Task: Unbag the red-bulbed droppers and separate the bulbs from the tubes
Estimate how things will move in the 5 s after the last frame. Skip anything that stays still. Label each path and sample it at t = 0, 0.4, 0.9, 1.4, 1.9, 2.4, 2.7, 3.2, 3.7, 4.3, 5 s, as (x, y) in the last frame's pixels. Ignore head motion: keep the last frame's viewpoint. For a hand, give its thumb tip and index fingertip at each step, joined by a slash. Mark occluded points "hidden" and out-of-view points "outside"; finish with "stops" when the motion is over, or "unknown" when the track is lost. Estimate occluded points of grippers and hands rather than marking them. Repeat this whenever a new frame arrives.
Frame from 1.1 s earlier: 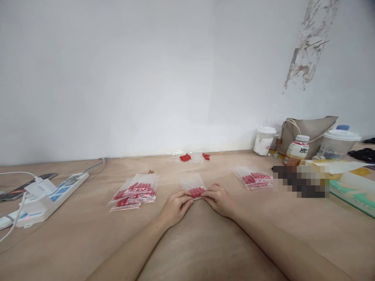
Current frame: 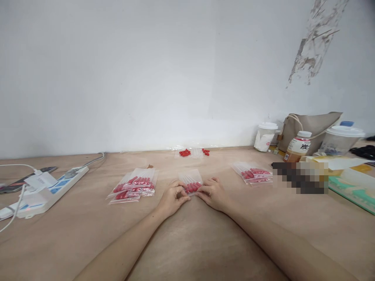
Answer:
clear zip bag: (190, 182) (190, 182) (190, 183) (189, 184) (188, 185) (186, 185) (186, 185) (184, 185) (186, 188) (186, 190) (189, 193)
left hand: (190, 197)/(186, 199) (192, 197)/(192, 194) (190, 191)/(193, 195) (188, 189)/(190, 194) (189, 192)/(191, 196) (190, 194)/(193, 198) (190, 195)/(193, 199) (190, 194)/(191, 198) (186, 189)/(189, 192) (189, 193)/(194, 191) (191, 202)/(190, 188)
right hand: (197, 193)/(199, 194) (199, 191)/(196, 194) (196, 188)/(208, 185) (196, 194)/(196, 189) (196, 192)/(194, 193) (194, 195)/(192, 195) (196, 195)/(193, 198) (195, 196)/(192, 196) (194, 197)/(191, 201) (202, 190)/(198, 192) (203, 191)/(195, 186)

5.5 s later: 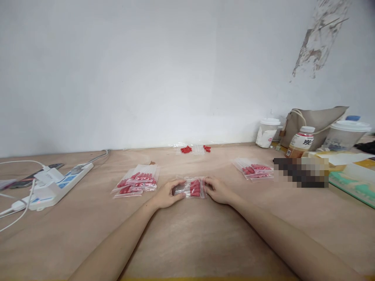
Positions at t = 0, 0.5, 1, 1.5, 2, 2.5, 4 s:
bunch of red-bulbed droppers: hidden hidden hidden (193, 187) (199, 184) (206, 183) (232, 172)
left hand: (185, 194)/(188, 182) (186, 190)/(188, 181) (186, 190)/(188, 183) (186, 189)/(188, 185) (186, 190)/(187, 186) (185, 190)/(186, 187) (180, 188)/(183, 184)
right hand: (204, 187)/(201, 187) (199, 189)/(198, 180) (199, 193)/(198, 183) (198, 193)/(198, 188) (206, 188)/(205, 183) (209, 189)/(205, 184) (231, 175)/(233, 176)

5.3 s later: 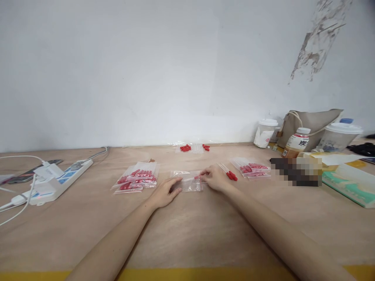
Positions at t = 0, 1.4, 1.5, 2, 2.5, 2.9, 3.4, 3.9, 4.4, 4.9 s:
clear zip bag: (187, 181) (184, 176) (184, 177) (185, 177) (185, 176) (184, 174) (177, 180) (152, 174) stops
clear zip bag: (250, 166) (250, 166) (250, 166) (250, 166) (250, 166) (250, 166) (250, 166) (247, 167) (239, 158) (187, 176)
red-bulbed dropper: (194, 178) hidden hidden (212, 174) (212, 174) (212, 174) (212, 174) (212, 174) (212, 174) hidden
left hand: (181, 189)/(183, 178) (180, 184)/(178, 183) (178, 183)/(179, 181) (178, 186)/(183, 181) (181, 181)/(184, 177) (188, 178)/(189, 175) (172, 177)/(170, 172) (151, 168)/(149, 165) (187, 185)/(187, 180) unknown
right hand: (201, 176)/(201, 176) (215, 177)/(218, 179) (220, 173)/(221, 174) (231, 172)/(231, 171) (233, 172)/(230, 173) (229, 174)/(226, 176) (231, 173)/(227, 173) (258, 171)/(253, 166) (245, 153)/(249, 153) (192, 181)/(192, 181)

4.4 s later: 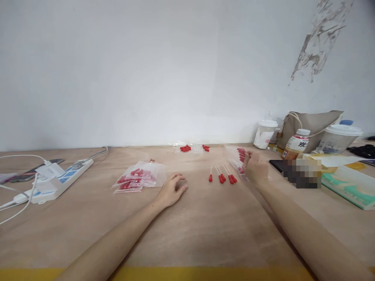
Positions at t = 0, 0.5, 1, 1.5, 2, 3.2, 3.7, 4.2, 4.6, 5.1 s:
clear zip bag: (238, 159) (187, 176) (190, 179) (190, 180) (190, 179) (190, 181) (189, 183) (189, 185) (190, 188) (189, 190)
right hand: (244, 154)/(248, 154) (192, 181)/(191, 181) (200, 191)/(200, 187) (198, 188)/(199, 189) (199, 185)/(197, 187) (195, 191)/(194, 192) (202, 188)/(196, 188) (206, 187)/(202, 194) (203, 191)/(199, 194) (210, 191)/(203, 196)

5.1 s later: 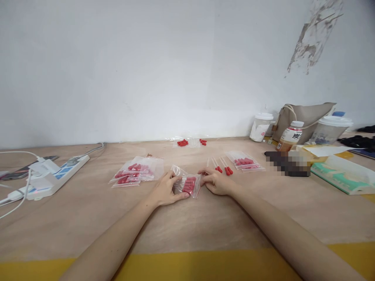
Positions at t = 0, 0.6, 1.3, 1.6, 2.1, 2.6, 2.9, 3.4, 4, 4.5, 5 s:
bunch of red-bulbed droppers: hidden hidden hidden (190, 181) (196, 177) (204, 170) (209, 167) (223, 161) (217, 165) (212, 165) (213, 165)
left hand: (188, 194)/(185, 179) (187, 190)/(184, 180) (187, 193)/(181, 182) (186, 192)/(180, 182) (184, 193)/(178, 181) (184, 192)/(178, 181) (183, 191)/(177, 181) (182, 190)/(187, 175) (185, 191)/(189, 185) (183, 191)/(188, 187) (185, 189)/(187, 183)
right hand: (207, 183)/(200, 188) (194, 185)/(195, 177) (193, 188)/(195, 177) (194, 186)/(197, 182) (198, 180)/(200, 182) unknown

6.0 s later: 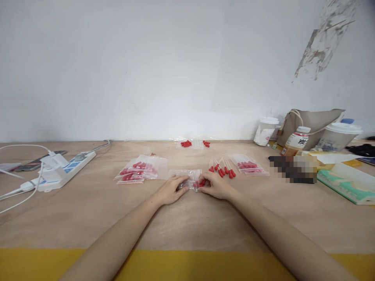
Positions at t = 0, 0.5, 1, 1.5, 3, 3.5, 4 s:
clear zip bag: (187, 180) (184, 175) (183, 173) (179, 173) (176, 176) (159, 168) (160, 165)
bunch of red-bulbed droppers: (197, 184) (228, 157) (223, 165) hidden hidden hidden hidden
left hand: (189, 188)/(192, 177) (190, 190)/(190, 175) (190, 189)/(186, 178) (191, 187)/(188, 176) (172, 173)/(167, 172) (161, 164)/(160, 156) (175, 173)/(173, 167)
right hand: (201, 188)/(201, 186) (231, 158)/(232, 158) (224, 169)/(225, 171) (218, 170)/(221, 170) (216, 172)/(215, 172) (246, 162)/(256, 165) (250, 161)/(254, 163)

